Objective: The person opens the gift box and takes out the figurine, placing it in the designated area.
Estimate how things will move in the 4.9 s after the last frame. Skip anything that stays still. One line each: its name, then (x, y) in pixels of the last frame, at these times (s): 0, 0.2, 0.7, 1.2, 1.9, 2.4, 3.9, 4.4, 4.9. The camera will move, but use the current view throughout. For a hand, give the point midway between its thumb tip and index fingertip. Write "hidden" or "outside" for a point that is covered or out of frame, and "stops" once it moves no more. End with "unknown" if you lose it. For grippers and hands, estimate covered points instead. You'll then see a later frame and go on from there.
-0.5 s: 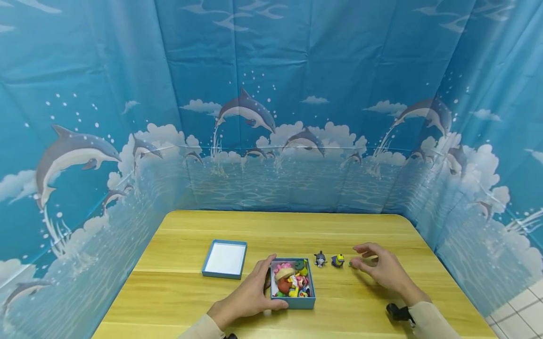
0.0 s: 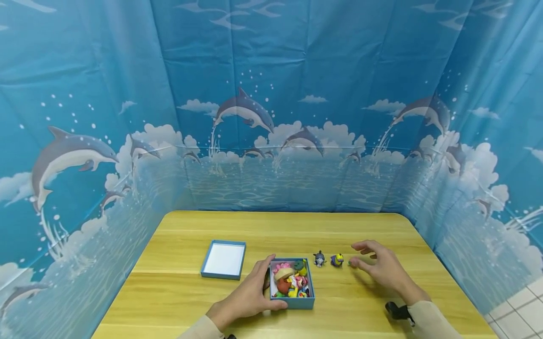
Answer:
right hand: (358, 254) (358, 253) (357, 251) (352, 252) (343, 256) (340, 260) (318, 270) (308, 274) (300, 277)

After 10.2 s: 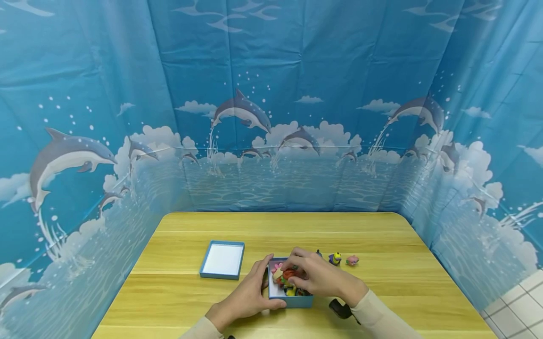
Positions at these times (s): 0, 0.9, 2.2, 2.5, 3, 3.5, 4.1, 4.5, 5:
red-brown fox figurine in green: (287, 277) (289, 276) (299, 270) (301, 268) (308, 265) (311, 263) (320, 260) (328, 259) (339, 256)
right hand: (293, 277) (296, 275) (300, 276) (303, 274) (310, 270) (316, 262) (326, 261) (335, 260) (345, 255)

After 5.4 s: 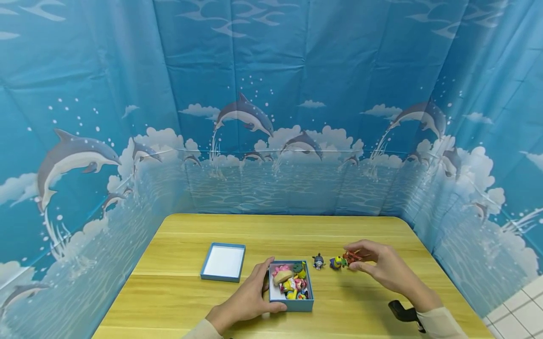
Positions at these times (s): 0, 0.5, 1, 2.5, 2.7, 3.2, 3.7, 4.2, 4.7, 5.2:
red-brown fox figurine in green: (349, 258) (358, 257) (368, 256) (372, 260) stops
right hand: (354, 258) (364, 255) (372, 252) (378, 258) (379, 259) (378, 261) (378, 262) (378, 260) stops

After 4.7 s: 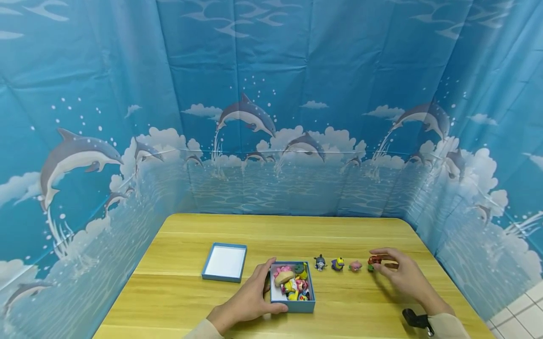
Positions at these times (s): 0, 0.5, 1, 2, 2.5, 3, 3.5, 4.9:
right hand: (379, 259) (377, 257) (374, 254) (352, 256) (327, 258) (308, 265) (295, 272) (286, 281)

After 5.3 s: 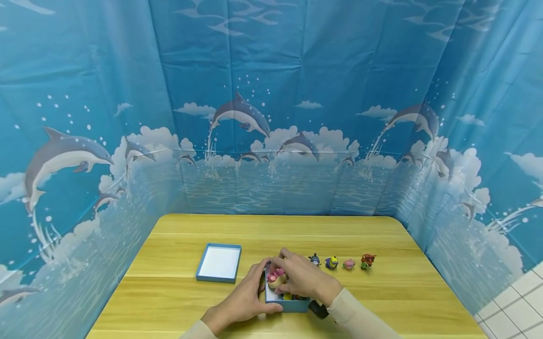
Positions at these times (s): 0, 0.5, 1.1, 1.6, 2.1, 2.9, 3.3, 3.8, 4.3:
pink figurine with tan base: (277, 278) (277, 276) (277, 277) (277, 278) (278, 278) (279, 277) (280, 276) (285, 276) (290, 276)
right hand: (280, 282) (281, 280) (284, 282) (284, 282) (285, 281) (288, 280) (290, 278) (294, 277) (299, 278)

